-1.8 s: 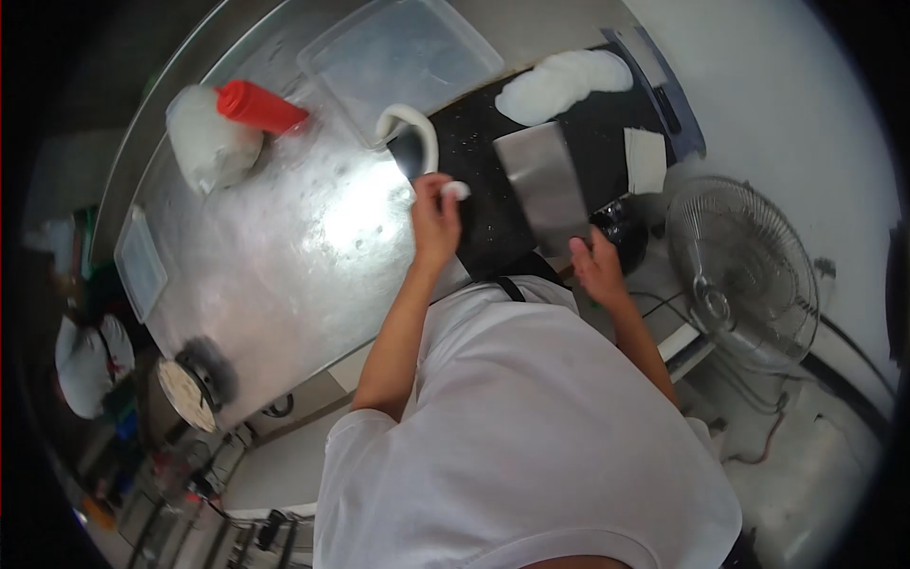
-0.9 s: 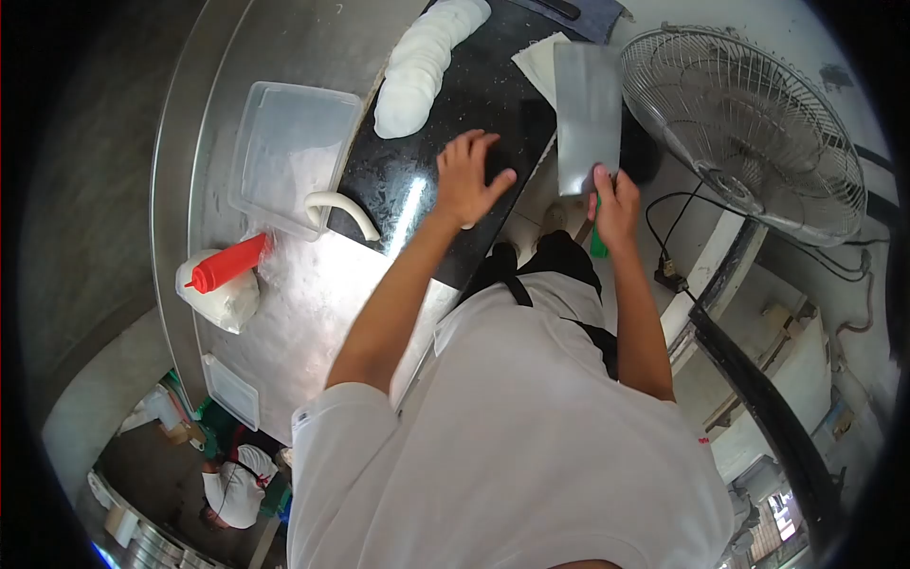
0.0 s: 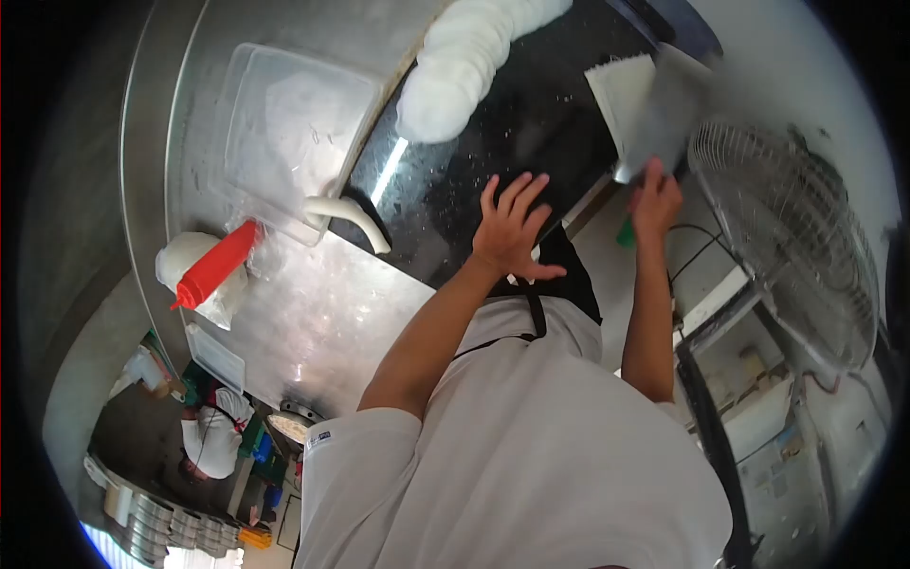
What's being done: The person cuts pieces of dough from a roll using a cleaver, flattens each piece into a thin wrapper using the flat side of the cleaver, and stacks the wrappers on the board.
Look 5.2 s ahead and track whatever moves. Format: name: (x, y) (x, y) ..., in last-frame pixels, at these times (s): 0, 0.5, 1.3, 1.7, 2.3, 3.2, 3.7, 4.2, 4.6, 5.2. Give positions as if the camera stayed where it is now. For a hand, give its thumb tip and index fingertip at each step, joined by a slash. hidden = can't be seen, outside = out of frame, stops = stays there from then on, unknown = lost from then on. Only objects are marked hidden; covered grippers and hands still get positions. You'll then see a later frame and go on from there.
cleaver with green handle: (660, 121) (608, 266) (512, 238) (497, 245) (523, 245) (532, 231) (534, 218) (548, 201) (523, 206) (572, 149)
left hand: (565, 270)/(545, 209) (553, 243)/(542, 212) (551, 247)/(564, 181) (524, 267)/(563, 207) (545, 272)/(584, 214) (562, 244)/(585, 177) (568, 231)/(584, 161) unknown
right hand: (640, 159)/(636, 186) (592, 299)/(590, 313) (520, 282)/(550, 254) (495, 290)/(526, 266) (520, 296)/(552, 273) (541, 282)/(569, 247) (552, 267)/(579, 231) (569, 251)/(592, 213) (527, 263)/(557, 225) (587, 187)/(613, 162)

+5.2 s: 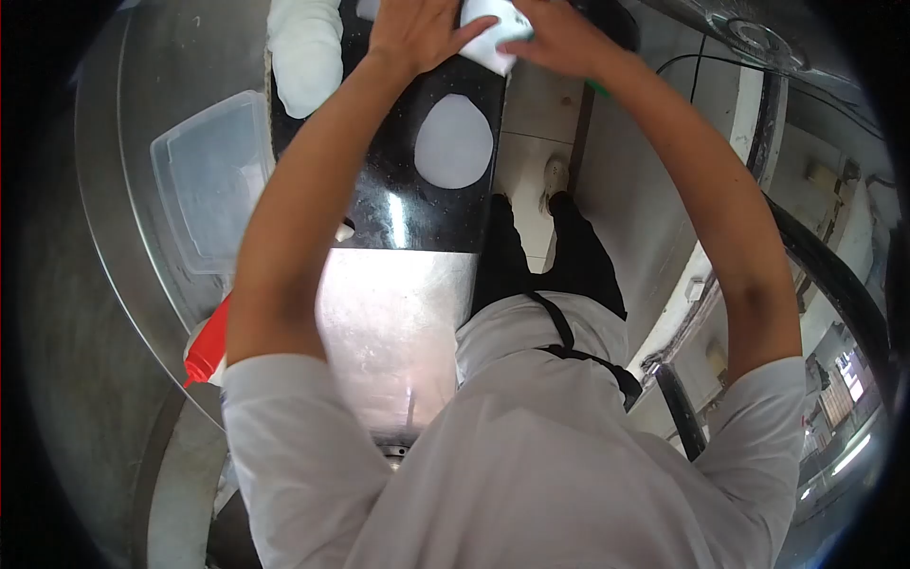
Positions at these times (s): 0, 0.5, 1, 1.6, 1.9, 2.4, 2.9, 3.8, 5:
cleaver with green handle: (462, 21) (478, 191) (472, 186) (474, 180) (482, 111) (422, 49) (412, 41) stops
small piece of white dough: (454, 141) (458, 185) (466, 203) (464, 218) (439, 204) (410, 251) (415, 150) (380, 175) (363, 149)
left hand: (495, 22)/outside (448, 146)/(462, 145) (444, 208)/(453, 186) (441, 208)/(448, 200) (418, 177)/(413, 176) (388, 214)/(382, 213) (388, 153)/(377, 150) (374, 200)/(337, 160) (364, 141)/(348, 132)
right hand: (505, 43)/(513, 7) (504, 232)/(515, 204) (510, 232)/(521, 210) (509, 228)/(516, 208) (500, 177)/(515, 165) (443, 104)/(474, 72) (445, 123)/(429, 95) (414, 136)/(372, 103) (447, 164)/(440, 128)

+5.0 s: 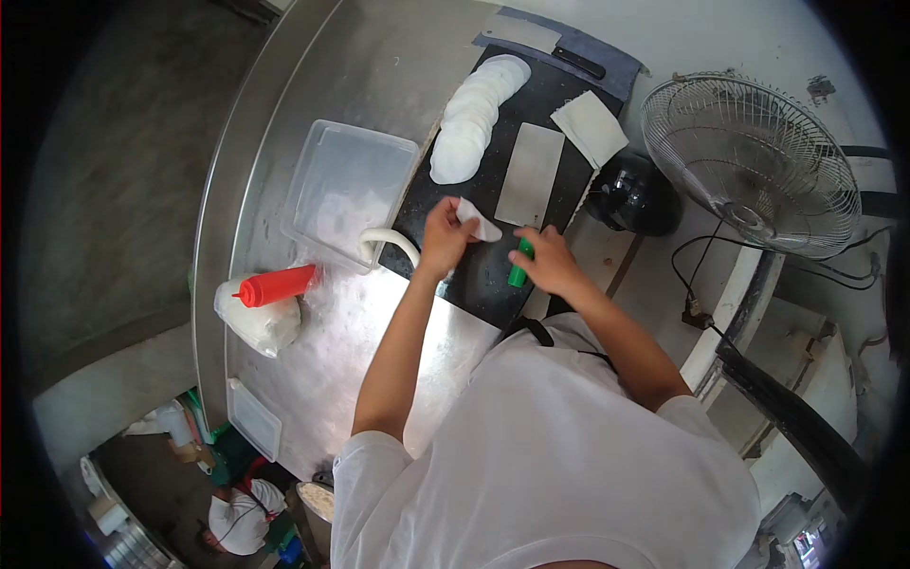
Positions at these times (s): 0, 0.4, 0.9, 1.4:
cleaver with green handle: (530, 176) (535, 169) (514, 182) (449, 268)
small piece of white dough: (478, 222) (449, 168) stops
left hand: (478, 219)/(470, 208) (442, 173)/(431, 172) (432, 264)/(420, 260) (432, 294)/(424, 287)
right hand: (515, 258)/(520, 235) (546, 250)/(544, 225) (559, 233)/(570, 233) (509, 267)/(514, 258)

